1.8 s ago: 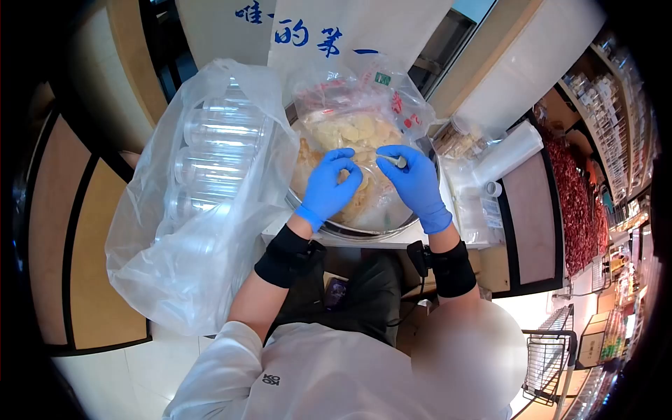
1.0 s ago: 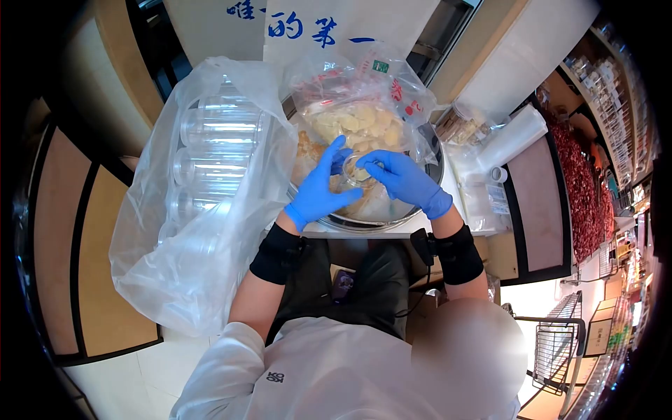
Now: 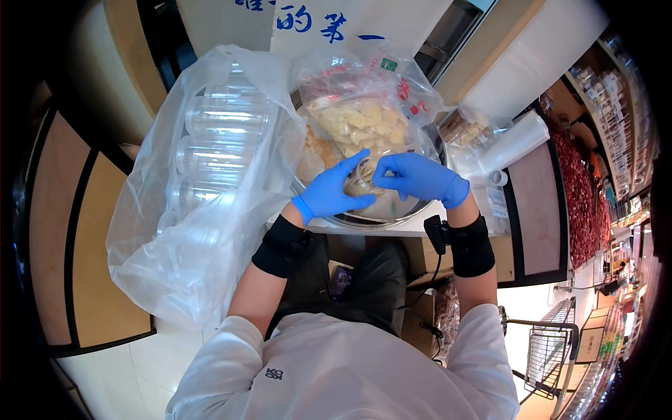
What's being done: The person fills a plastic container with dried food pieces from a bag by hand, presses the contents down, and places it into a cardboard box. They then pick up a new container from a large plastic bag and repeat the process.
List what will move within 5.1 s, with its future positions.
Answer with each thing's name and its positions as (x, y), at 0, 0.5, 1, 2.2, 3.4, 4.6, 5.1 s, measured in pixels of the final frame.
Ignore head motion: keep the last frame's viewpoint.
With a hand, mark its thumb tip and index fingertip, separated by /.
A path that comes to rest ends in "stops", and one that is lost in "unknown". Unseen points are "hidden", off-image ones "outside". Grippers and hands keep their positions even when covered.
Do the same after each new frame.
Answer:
clear plastic jar of dried slices: (363, 183) (364, 186) (367, 187) (369, 188) (376, 188) stops
left hand: (370, 197)/(364, 148) (361, 171)/(364, 151) (369, 174)/(360, 151) (366, 169)/(361, 158) (356, 161)/(353, 161) (380, 207)/(374, 162) unknown
right hand: (378, 176)/(379, 178) (379, 172)/(374, 168) (384, 173)/(378, 166) (384, 193)/(382, 187) (398, 149)/(400, 131) (389, 171)/(386, 162) (379, 172)/(378, 163)

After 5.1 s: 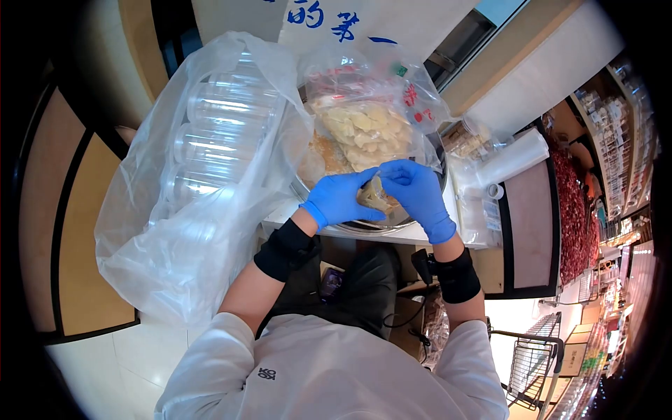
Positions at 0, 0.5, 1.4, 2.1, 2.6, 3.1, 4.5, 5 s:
clear plastic jar of dried slices: (377, 194) (375, 195) (377, 191) (366, 192) (367, 188) (367, 185) (372, 184) (373, 183)
small bunch of pale dried slices: hidden hidden hidden hidden hidden hidden (412, 177) (386, 180)
right hand: (384, 179)/(383, 169) (383, 181)/(382, 172) (403, 169)/(402, 164) (384, 149)/(387, 143) (391, 141)/(389, 141) (390, 143)/(393, 140) (407, 177)/(410, 166) (391, 185)/(385, 164)

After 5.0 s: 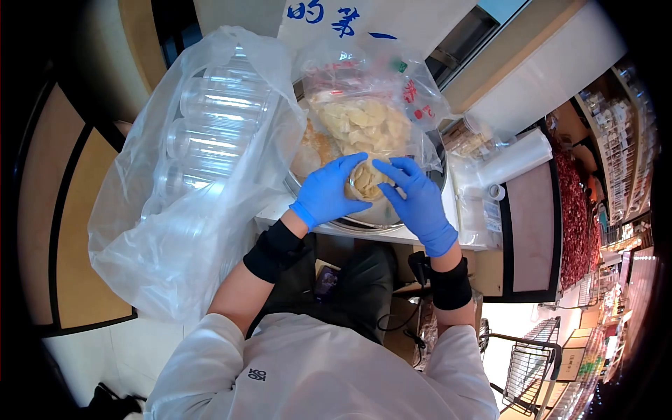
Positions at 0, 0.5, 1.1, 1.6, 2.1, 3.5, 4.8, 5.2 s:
right hand: (386, 183)/(380, 161) (383, 187)/(377, 162) (382, 178)/(384, 157) (372, 179)/(370, 166) (375, 175)/(378, 162) (380, 178)/(368, 173) (390, 209)/(377, 191) (390, 212)/(379, 189)

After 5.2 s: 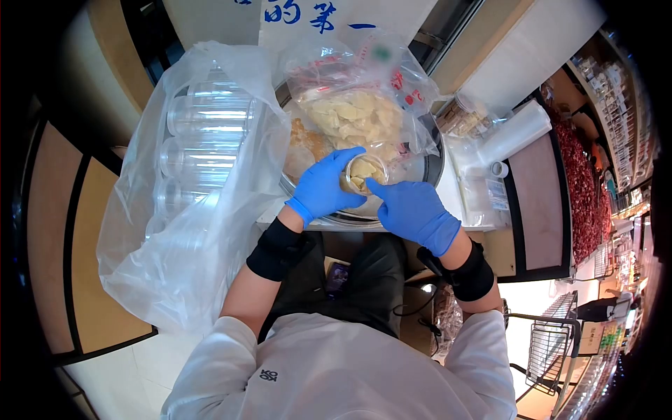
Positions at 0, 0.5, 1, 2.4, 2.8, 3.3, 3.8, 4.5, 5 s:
clear plastic jar of dried slices: (364, 174) (346, 157) (347, 158) (359, 172) stops
small bunch of pale dried slices: hidden hidden hidden (366, 160) (356, 169) hidden hidden hidden hidden
pale yellow dried slice: hidden hidden hidden hidden hidden hidden hidden (373, 164) (384, 154)
left hand: (363, 195)/(361, 148) (359, 173)/(333, 134) (362, 175)/(333, 131) (361, 194)/(354, 140) (363, 196)/(356, 145) (364, 195)/(356, 143) (364, 192)/(357, 165) (364, 194)/(357, 173) (344, 191)/(341, 156)
right hand: (386, 203)/(373, 181) (390, 157)/(388, 149) (377, 142)/(376, 131) (373, 165)/(367, 152) (361, 174)/(357, 161) (385, 154)/(374, 146) (376, 164)/(380, 154) (372, 166)/(374, 156) (379, 156)/(381, 152)

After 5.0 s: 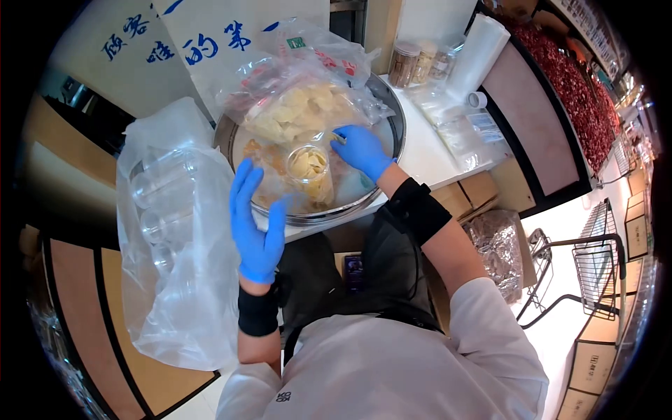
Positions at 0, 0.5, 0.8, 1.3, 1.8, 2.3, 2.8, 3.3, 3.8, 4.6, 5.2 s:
pale yellow dried slice: (338, 138) (334, 148) (331, 151) (329, 142) (325, 132) (319, 116) hidden hidden hidden hidden hidden
left hand: (282, 201)/(263, 171) (256, 220)/(250, 203) (255, 325)/(246, 304) unknown
right hand: (333, 141)/(335, 136) (334, 153)/(331, 138) (330, 155)/(330, 145) (327, 147)/(332, 139) unknown

